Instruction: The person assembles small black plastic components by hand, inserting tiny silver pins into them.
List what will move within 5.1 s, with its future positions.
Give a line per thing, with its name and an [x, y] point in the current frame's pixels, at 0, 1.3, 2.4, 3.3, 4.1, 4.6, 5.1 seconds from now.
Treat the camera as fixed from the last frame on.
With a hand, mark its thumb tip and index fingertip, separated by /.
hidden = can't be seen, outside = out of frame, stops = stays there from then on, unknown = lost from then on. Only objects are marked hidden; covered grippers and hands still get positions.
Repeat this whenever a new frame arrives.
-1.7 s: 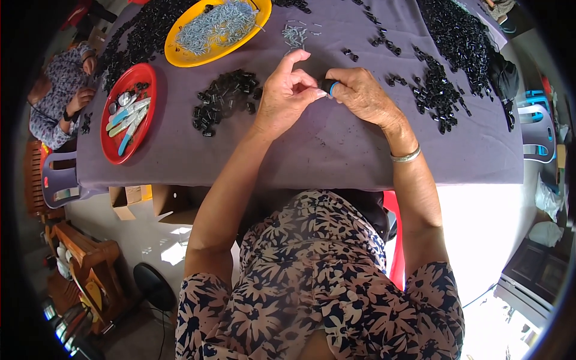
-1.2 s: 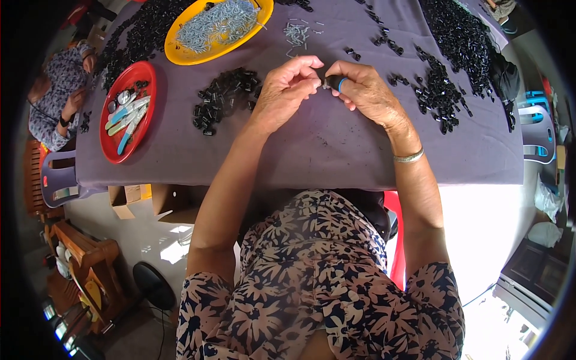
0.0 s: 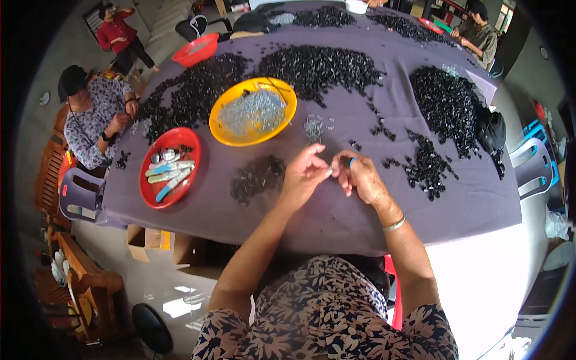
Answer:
small black plastic component: [329, 171] hidden hidden hidden hidden [317, 202] [321, 199]
left hand: [329, 171]/[323, 146] [333, 170]/[332, 150] [312, 164]/[313, 149] [309, 196]/[306, 181] [318, 201]/[316, 189] [315, 204]/[318, 199] [314, 205]/[318, 195]
right hand: [348, 162]/[335, 168] [344, 158]/[341, 161] [420, 152]/[411, 143] [388, 141]/[378, 134] [357, 177]/[354, 157] [327, 212]/[315, 197] [332, 198]/[327, 192]

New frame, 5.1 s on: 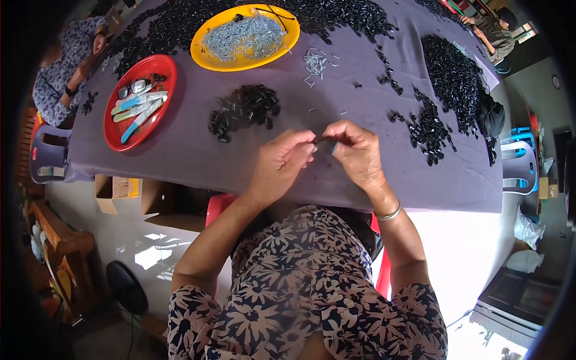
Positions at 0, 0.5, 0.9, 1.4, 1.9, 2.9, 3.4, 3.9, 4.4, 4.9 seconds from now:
small black plastic component: [316, 142] [306, 139] [305, 138] [305, 137] [303, 137] [298, 140] [298, 139] [303, 135] stops
small black plastic piece: hidden hidden hidden hidden hidden hidden [392, 116] [358, 106] [308, 131] [305, 134]
left hand: [308, 148]/[314, 136] [303, 144]/[304, 137] [303, 142]/[302, 136] [302, 144]/[300, 137] [301, 143]/[299, 138] [294, 142]/[292, 136] [295, 142]/[293, 138] [300, 143]/[300, 136] [302, 143]/[300, 138] [300, 142]/[297, 140]
right hand: [327, 142]/[323, 135] [352, 118]/[343, 111] [340, 123]/[335, 118] [321, 134]/[312, 128] [321, 134]/[310, 127] [372, 128]/[363, 114] [405, 117]/[395, 106] [363, 117]/[355, 106] [322, 132]/[311, 125] [320, 137]/[308, 128]

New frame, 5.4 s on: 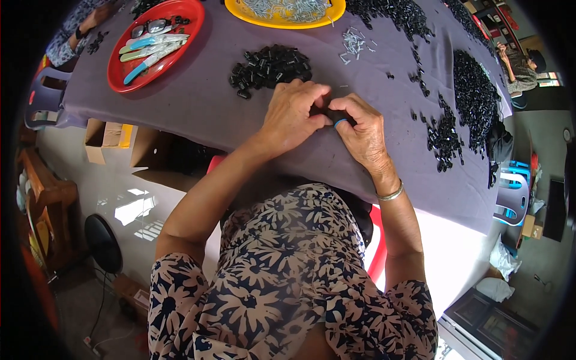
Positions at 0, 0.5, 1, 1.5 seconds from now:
left hand: [321, 116]/[326, 104] [328, 121]/[332, 86] [326, 129]/[338, 90] [292, 77]/[293, 62]
right hand: [342, 116]/[334, 105] [335, 110]/[334, 109] [331, 117]/[329, 112] [351, 91]/[349, 100]

